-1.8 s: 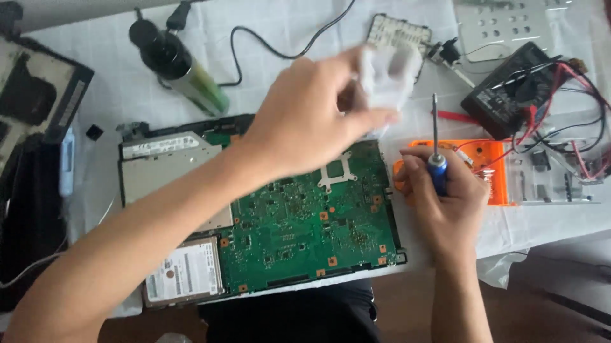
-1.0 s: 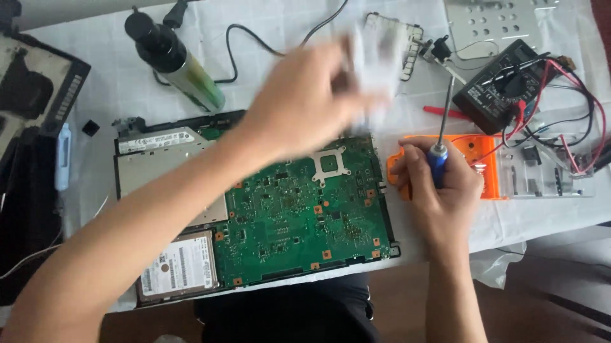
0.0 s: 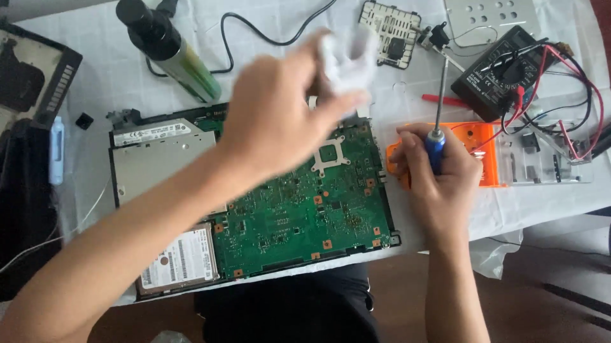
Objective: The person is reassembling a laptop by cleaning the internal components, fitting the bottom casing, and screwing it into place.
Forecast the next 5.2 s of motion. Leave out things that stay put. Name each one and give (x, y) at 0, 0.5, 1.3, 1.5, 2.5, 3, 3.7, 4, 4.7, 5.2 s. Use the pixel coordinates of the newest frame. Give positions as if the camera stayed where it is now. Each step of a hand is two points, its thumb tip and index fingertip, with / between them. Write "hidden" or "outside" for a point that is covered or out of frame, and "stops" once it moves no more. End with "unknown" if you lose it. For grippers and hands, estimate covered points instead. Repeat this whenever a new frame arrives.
white cleaning brush: (347, 69) (371, 77) (389, 120) (407, 173) (359, 179) (334, 144) (362, 234) (354, 229) (324, 213) (343, 237)
blue-handled screwdriver: (435, 141) (442, 136) (442, 138) (438, 135) (443, 139) (440, 139) (441, 139) (421, 147) (400, 161) (401, 161)
left hand: (366, 93)/(351, 70) (389, 104)/(377, 64) (405, 160)/(391, 128) (421, 204)/(423, 152) (378, 223)/(353, 197) (352, 168)/(345, 128) (372, 253)/(367, 228) (360, 252)/(356, 217) (340, 250)/(330, 223) (347, 252)/(337, 229)
right hand: (410, 135)/(402, 135) (414, 129)/(405, 140) (417, 135)/(411, 145) (404, 149)/(404, 141) (419, 136)/(409, 141) (415, 135)/(406, 141) (414, 135)/(407, 141) (396, 145)/(393, 142) (372, 155)/(376, 151) (374, 157)/(378, 151)

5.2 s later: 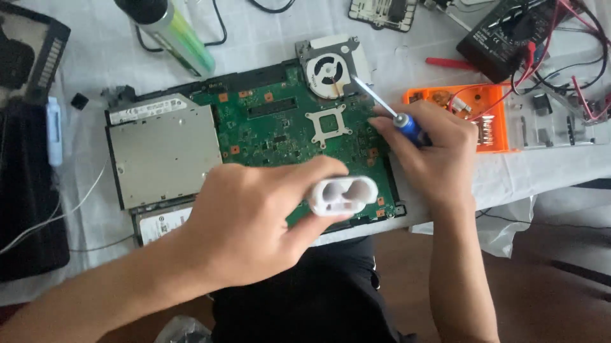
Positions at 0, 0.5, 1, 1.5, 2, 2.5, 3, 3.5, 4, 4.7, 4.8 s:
white cleaning brush: (344, 195) (322, 181) (263, 135) (221, 118) (201, 158) (186, 205) (204, 175) (221, 92) (210, 61) (27, 125) (35, 126)
blue-handled screwdriver: (404, 123) (407, 123) (406, 118) (406, 116) (410, 116) (412, 112) (418, 114) (415, 122) (414, 122) (433, 118) (429, 119)
left hand: (348, 210)/(337, 189) (338, 218)/(334, 164) (290, 163)/(275, 138) (249, 133)/(233, 92) (235, 187)/(220, 166) (213, 235)/(199, 220) (231, 201)/(230, 165) (245, 106)/(243, 85) (241, 94)/(234, 61) (95, 144)/(27, 66) (104, 148)/(43, 76)
right hand: (375, 120)/(380, 114) (375, 118)/(382, 114) (376, 114)/(381, 108) (377, 112)/(381, 111) (382, 110)/(385, 111) (385, 108)/(384, 112) (391, 106)/(389, 120) (385, 115)/(390, 109) (385, 116)/(390, 107) (407, 98)/(403, 111) (404, 101)/(410, 109)

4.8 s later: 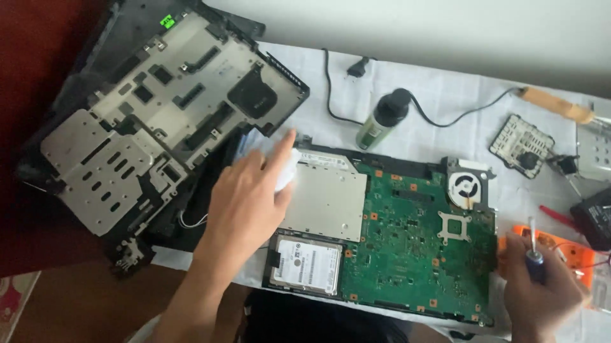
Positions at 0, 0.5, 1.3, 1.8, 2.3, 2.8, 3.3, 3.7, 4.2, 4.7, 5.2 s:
white cleaning brush: (279, 164) (263, 159) hidden hidden (263, 168) stops
blue-handled screwdriver: (534, 258) (499, 235) (487, 223) (527, 245) outside outside (563, 286) (559, 271) (559, 264) (561, 274) (550, 275)
black laptop bottom casing: (167, 133) (167, 133) (154, 129) (180, 186) outside (506, 296) (376, 269) (397, 256) (393, 234) (386, 231) (371, 214)
green spray bottle with black cap: (383, 119) (383, 119) (383, 119) (383, 119) (383, 119) (381, 121) (379, 122) (302, 70) (303, 65) stops
left hand: (290, 184)/(290, 128) (263, 178)/(258, 144) (264, 120)/(288, 85) (333, 223)/(376, 213) outside unknown
right hand: (515, 234)/(516, 241) (470, 223)/(475, 216) (461, 215)/(449, 204) (489, 237)/(480, 228) outside/(523, 283) outside/(594, 295) (542, 276)/(526, 273) (538, 259)/(508, 253) (542, 250)/(525, 257) (548, 256)/(525, 276) (523, 276)/(501, 245)

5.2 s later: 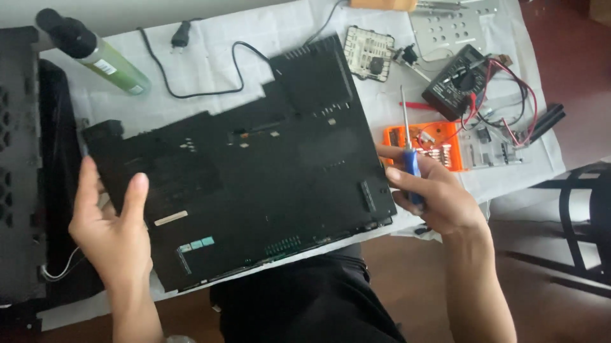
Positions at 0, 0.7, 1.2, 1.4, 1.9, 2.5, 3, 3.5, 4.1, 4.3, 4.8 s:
blue-handled screwdriver: (411, 160) (405, 166) (416, 177) (418, 177) (412, 184) (407, 186) (406, 182) (398, 185) (401, 181) (412, 181) (407, 184)
black laptop bottom casing: (248, 176) (261, 173) (250, 169) (257, 181) (269, 189) (268, 188) (269, 186) (265, 185) (271, 184) stops
left hand: (139, 178)/(90, 158) (135, 177)/(88, 155) (115, 177)/(61, 156) (135, 180)/(81, 162) (175, 183)/(123, 161) (180, 176)/(133, 159) (181, 175)/(138, 157) (187, 186)/(142, 159) stops
right hand: (388, 171)/(375, 151) (393, 181)/(387, 186) (389, 210)/(368, 195) (392, 198)/(386, 189) (387, 195)/(386, 190) (385, 199)/(387, 191) (384, 192)/(385, 185) (380, 195)/(407, 212) (383, 190)/(398, 207) (392, 190)/(392, 193) (386, 195)/(391, 191)

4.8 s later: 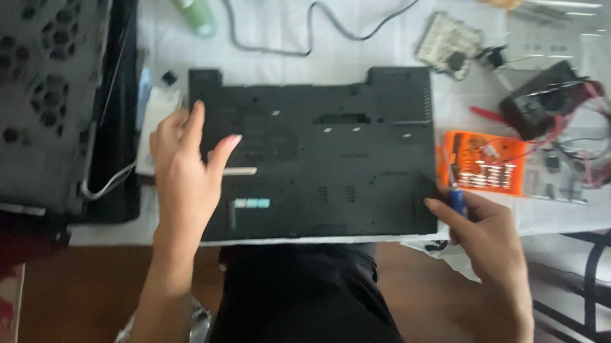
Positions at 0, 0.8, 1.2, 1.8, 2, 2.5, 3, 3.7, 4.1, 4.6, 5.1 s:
blue-handled screwdriver: (456, 197) (453, 199) (480, 144) (442, 140) (434, 142) (426, 141) (365, 98) (445, 78) outside (486, 52) (541, 45)
black laptop bottom casing: (315, 160) (317, 160) (315, 162) (310, 154) (310, 158) (296, 159) (291, 159) (292, 157) stops
left hand: (235, 139)/(200, 104) (322, 162)/(309, 116) (427, 141)/(425, 76) (427, 135)/(430, 72) (380, 149)/(392, 96) (261, 140)/(254, 94) (314, 134)/(302, 82) (394, 131)/(387, 71) (409, 128)/(410, 97) (415, 124)/(416, 93) (458, 126)/(460, 116)
right hand: (430, 203)/(434, 200) (427, 202)/(437, 195) (459, 130)/(444, 134) (432, 131)/(432, 124) (421, 137)/(427, 123) (404, 137)/(408, 121) (357, 89)/(377, 115) (431, 62)/(405, 97) outside (495, 73)/(472, 76) (536, 141)/(500, 46)

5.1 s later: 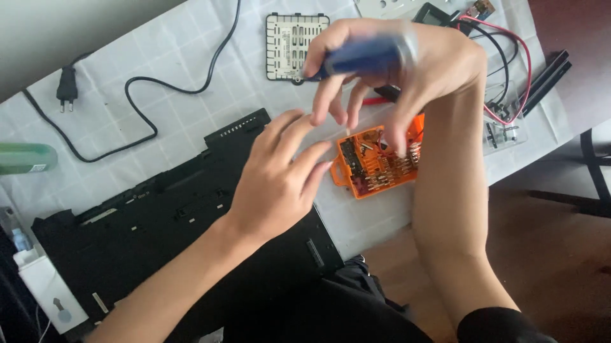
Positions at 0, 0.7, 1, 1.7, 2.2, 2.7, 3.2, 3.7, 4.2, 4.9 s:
blue-handled screwdriver: (348, 59) (329, 48) (322, 48) (333, 66) (294, 35) (305, 19) (304, 18) (311, 10) (320, 41) (307, 63)
left hand: (327, 158)/(326, 145) (360, 144)/(364, 147) (359, 135)/(363, 136) (296, 172)/(287, 182) (232, 125)/(234, 121) (256, 107)/(254, 101) (261, 106)/(263, 105) (260, 107)/(259, 109) (260, 123)/(259, 85) (259, 120)/(260, 92)
right hand: (398, 156)/(308, 79) (318, 70)/(307, 72) (310, 63)/(303, 66) (335, 68)/(292, 73) (257, 31)/(244, 38) (271, 7)/(258, 19) outside/(280, 12) outside/(288, 4) (330, 9)/(307, 53) (298, 32)/(297, 77)

